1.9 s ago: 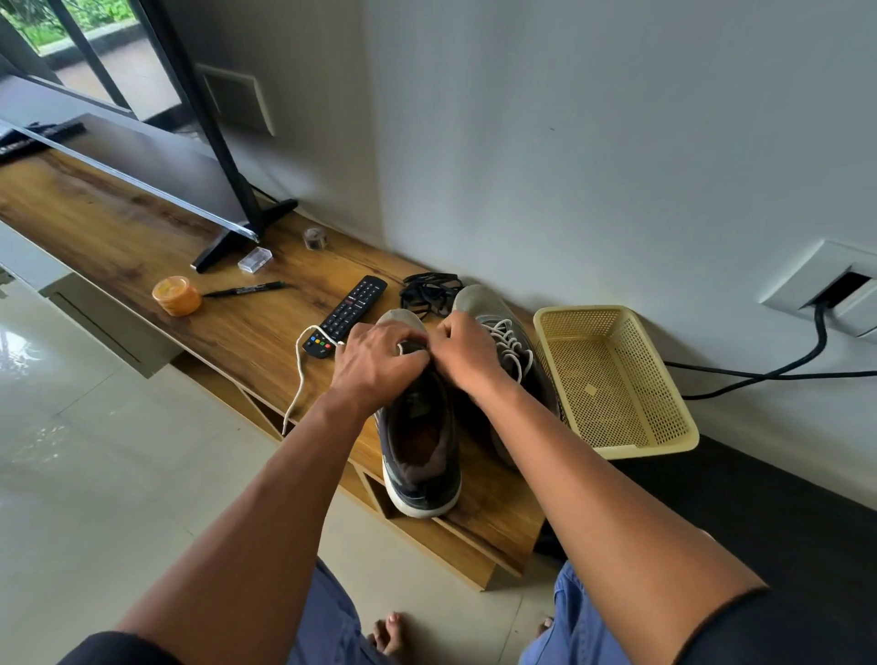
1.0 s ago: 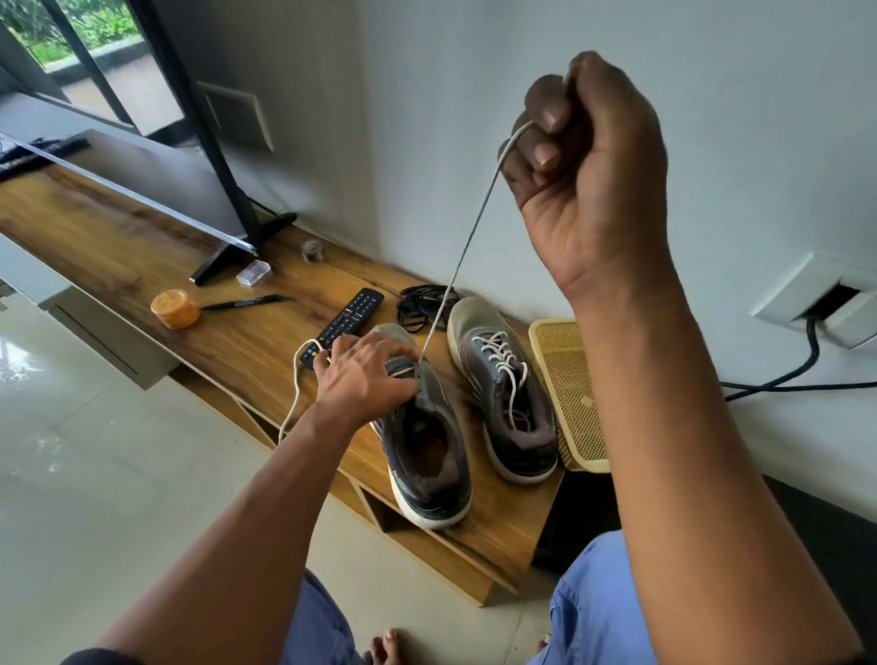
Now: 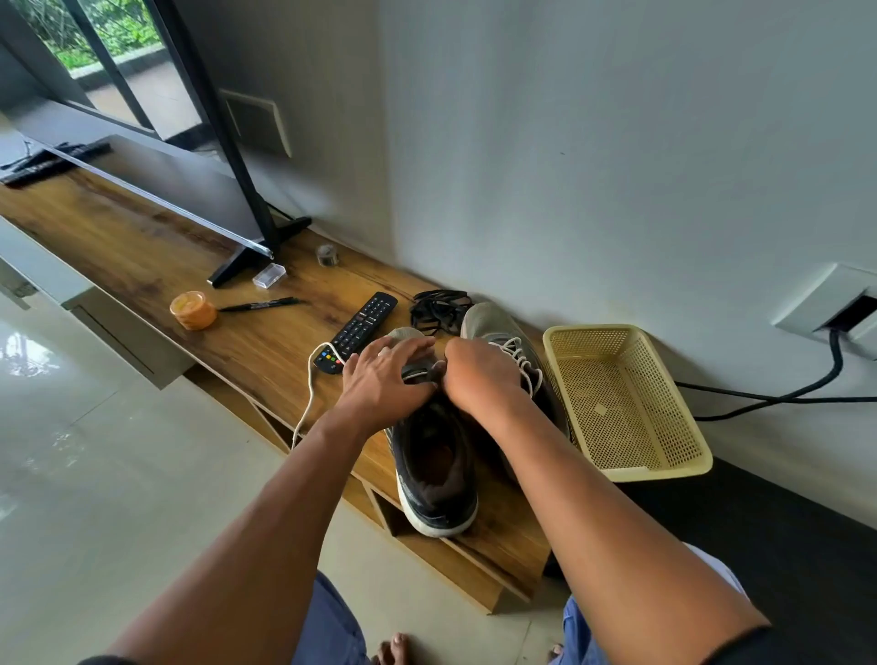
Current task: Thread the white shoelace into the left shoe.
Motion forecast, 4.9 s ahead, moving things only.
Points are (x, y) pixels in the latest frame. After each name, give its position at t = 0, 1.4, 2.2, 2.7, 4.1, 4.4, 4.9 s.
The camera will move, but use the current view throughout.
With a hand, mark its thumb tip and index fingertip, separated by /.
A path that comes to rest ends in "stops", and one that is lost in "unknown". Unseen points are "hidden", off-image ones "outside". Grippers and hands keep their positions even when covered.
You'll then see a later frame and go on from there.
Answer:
white shoelace: (312, 370) (395, 377) (409, 371) (404, 367) (428, 256) (431, 235) (418, 183)
left hand: (437, 383)/(433, 336) (296, 448)/(287, 455) (397, 345)/(400, 338) (395, 329)/(389, 315) (457, 381)/(431, 351) (455, 394)/(440, 358) (452, 392)/(436, 357)
right hand: (454, 363)/(454, 360) (456, 288)/(443, 294) (387, 329)/(390, 328) (394, 332)/(399, 320) (434, 149)/(417, 145) (435, 100)/(421, 96) outside

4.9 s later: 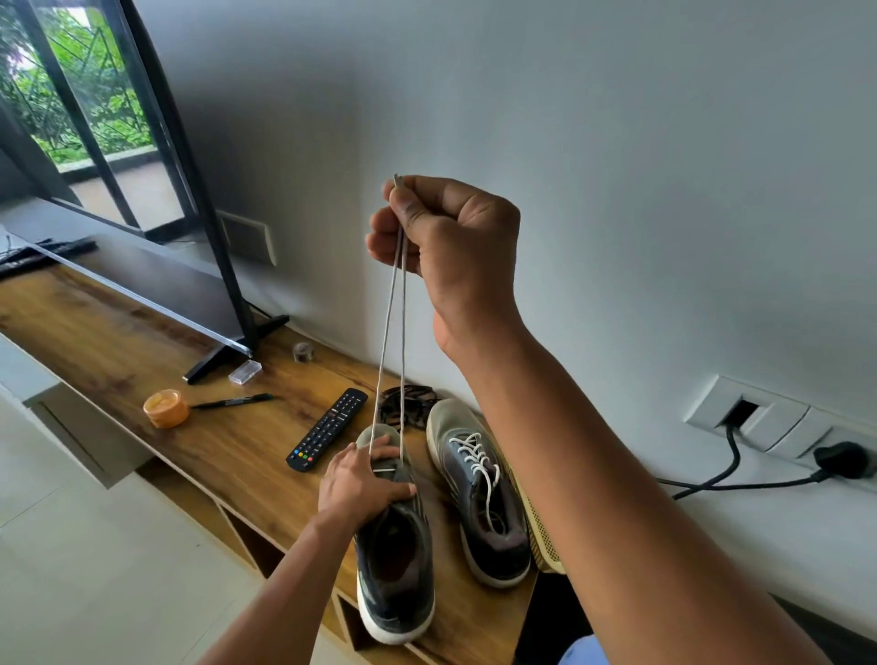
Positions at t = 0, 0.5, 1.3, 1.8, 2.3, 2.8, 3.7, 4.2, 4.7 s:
white shoelace: (393, 329) (422, 373) (381, 458) (383, 456) (365, 458) (363, 456) (364, 455) (366, 455) (371, 456)
left hand: (419, 489)/(404, 453) (393, 437)/(394, 438) (330, 456)/(315, 426) (388, 472)/(360, 468) (386, 491)/(369, 490) (345, 505)/(372, 490) (350, 504)/(373, 486) (366, 496)/(384, 487) (383, 501)/(375, 486)
right hand: (395, 201)/(387, 203) (418, 291)/(411, 287) (419, 416)/(412, 411) (398, 445)/(398, 445) (382, 480)/(379, 476) (379, 487)/(376, 492) (380, 485)/(378, 486) (379, 488)/(382, 492) (385, 494)/(383, 488)

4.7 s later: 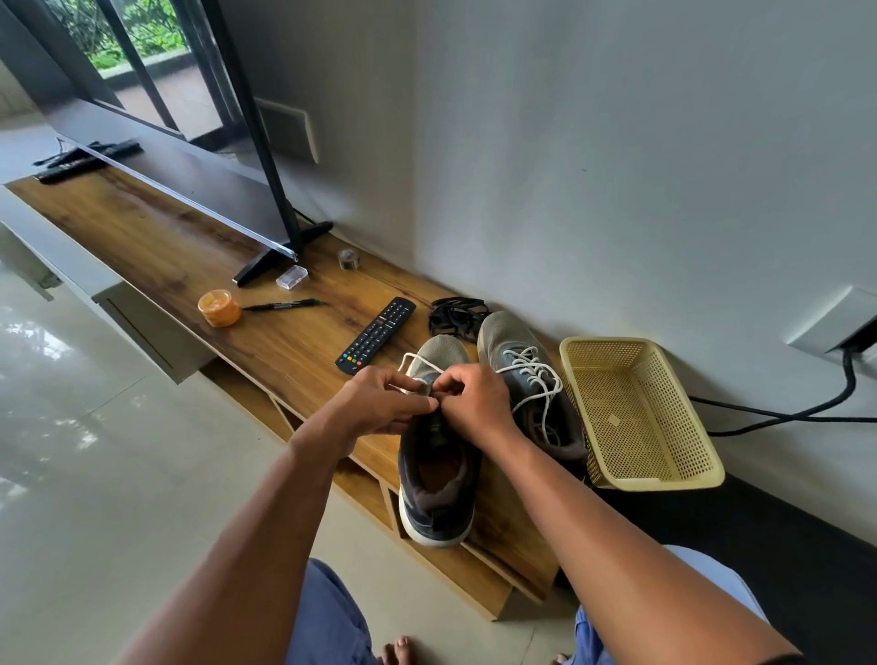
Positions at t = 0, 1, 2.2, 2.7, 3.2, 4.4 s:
white shoelace: (421, 362) (420, 364) (403, 373) (348, 351) (367, 398) (447, 382)
left hand: (434, 405)/(425, 391) (446, 407)/(417, 395) (377, 357)/(384, 350) (156, 240)/(175, 241) (264, 290)/(267, 280) (430, 357)/(438, 356)
right hand: (434, 400)/(432, 394) (436, 399)/(431, 393) (412, 395)/(417, 382) (424, 405)/(422, 380) (429, 407)/(432, 374) (462, 395)/(467, 380)

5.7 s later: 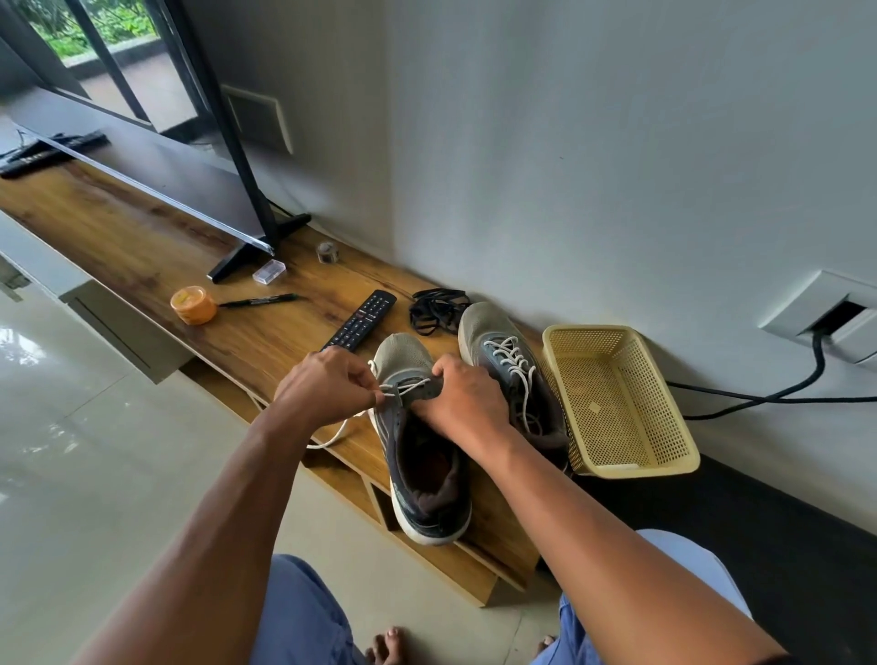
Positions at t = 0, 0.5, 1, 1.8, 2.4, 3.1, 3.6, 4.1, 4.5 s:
white shoelace: (391, 391) (377, 395) (358, 396) (429, 379) (315, 419) stops
left hand: (381, 393)/(374, 397) (383, 358)/(373, 375) (349, 324)/(347, 324) (414, 384)/(424, 378) (422, 381)/(436, 374) (429, 384)/(424, 386) (428, 374)/(425, 380) (420, 385)/(417, 396) (419, 378)/(418, 388)
right hand: (411, 398)/(435, 371) (420, 392)/(443, 370) (423, 394)/(444, 379) (463, 379)/(442, 387) (459, 383)/(455, 387) (465, 384)/(454, 387) (455, 380)/(452, 386) (460, 379)/(442, 378) (461, 381)/(443, 379)

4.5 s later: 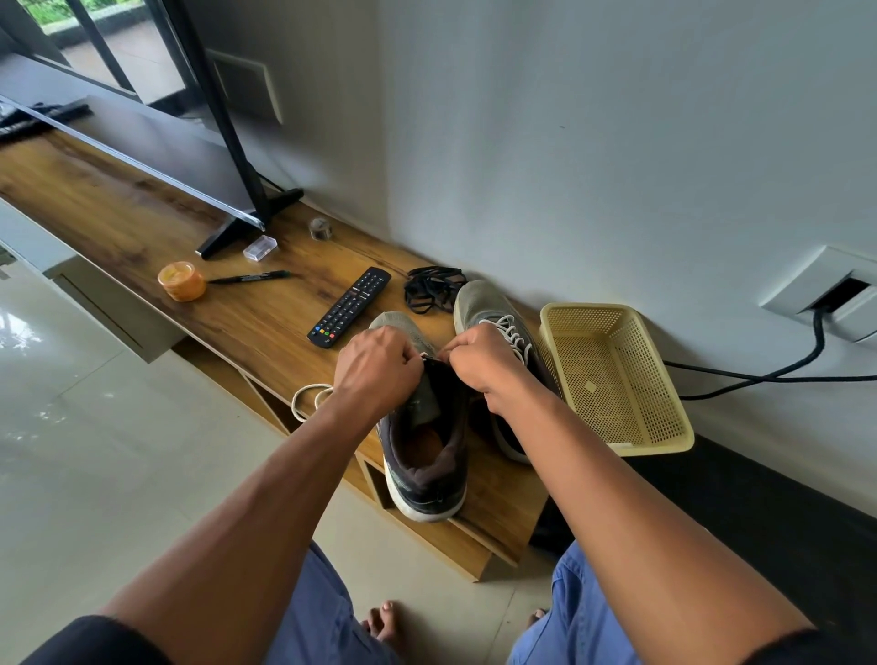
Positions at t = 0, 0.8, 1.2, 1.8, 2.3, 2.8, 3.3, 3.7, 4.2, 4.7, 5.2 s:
white shoelace: (308, 396) (310, 396) (311, 396) (311, 396) (306, 397) (307, 397) (311, 396) (315, 396) (421, 346) (436, 318) (470, 278)
left hand: (413, 356)/(412, 366) (424, 360)/(418, 373) (422, 359)/(418, 376) (425, 360)/(427, 369) (428, 365)/(427, 365) (432, 365)/(423, 359) (432, 359)/(436, 350) (426, 354)/(438, 350) (416, 358)/(425, 347) (429, 367)/(419, 352) (426, 359)/(425, 352)
right hand: (457, 359)/(438, 357) (457, 360)/(438, 357) (457, 359)/(440, 362) (451, 355)/(434, 357) (449, 360)/(435, 359) (450, 358)/(433, 358) (452, 364)/(438, 365) (447, 361)/(446, 357) (432, 346)/(430, 343) (467, 251)/(470, 257) (543, 170)/(533, 171)

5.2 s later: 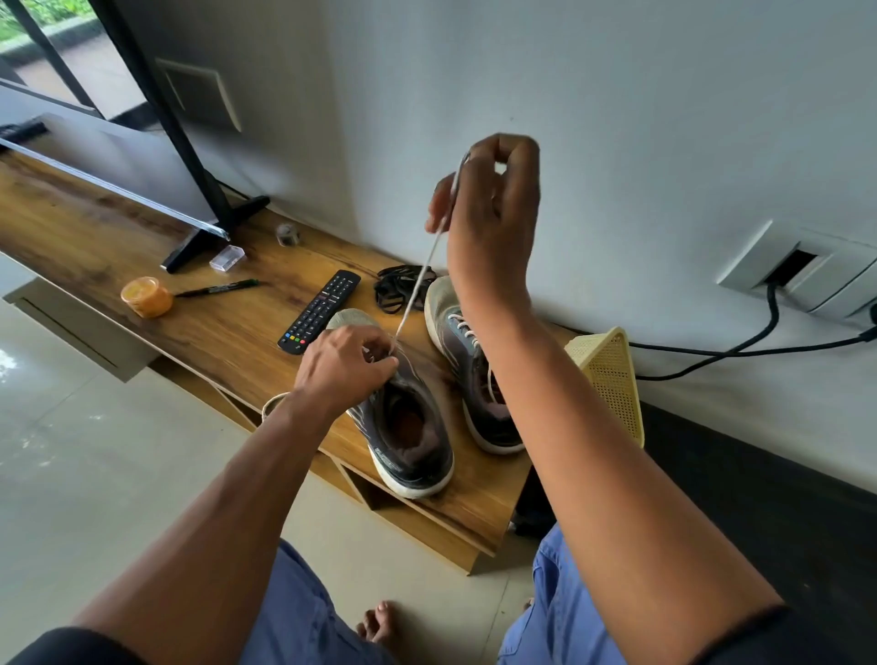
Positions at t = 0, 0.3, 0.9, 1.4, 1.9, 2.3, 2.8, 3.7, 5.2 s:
grey sneaker with white sole: (397, 406) (397, 406) (395, 406) (365, 412) (361, 413) (360, 413) (376, 410) (381, 408) (384, 410)
white shoelace: (422, 274) (424, 286) (371, 355) (360, 360) (358, 356) (354, 357) (366, 353) (362, 358) (333, 365)
left hand: (396, 359)/(394, 351) (398, 355)/(394, 337) (391, 377)/(348, 376) (337, 378)/(350, 377) (328, 377)/(338, 367) (332, 374)/(342, 365) (344, 372)/(361, 372) (351, 379)/(357, 375) (292, 337)/(299, 319)
right hand: (483, 162)/(473, 164) (485, 137)/(477, 141) (374, 318)/(375, 326) (371, 374)/(366, 365) (357, 366)/(380, 364) (353, 369)/(373, 367) (364, 368)/(389, 365) (358, 366)/(365, 373) (348, 373)/(364, 351)

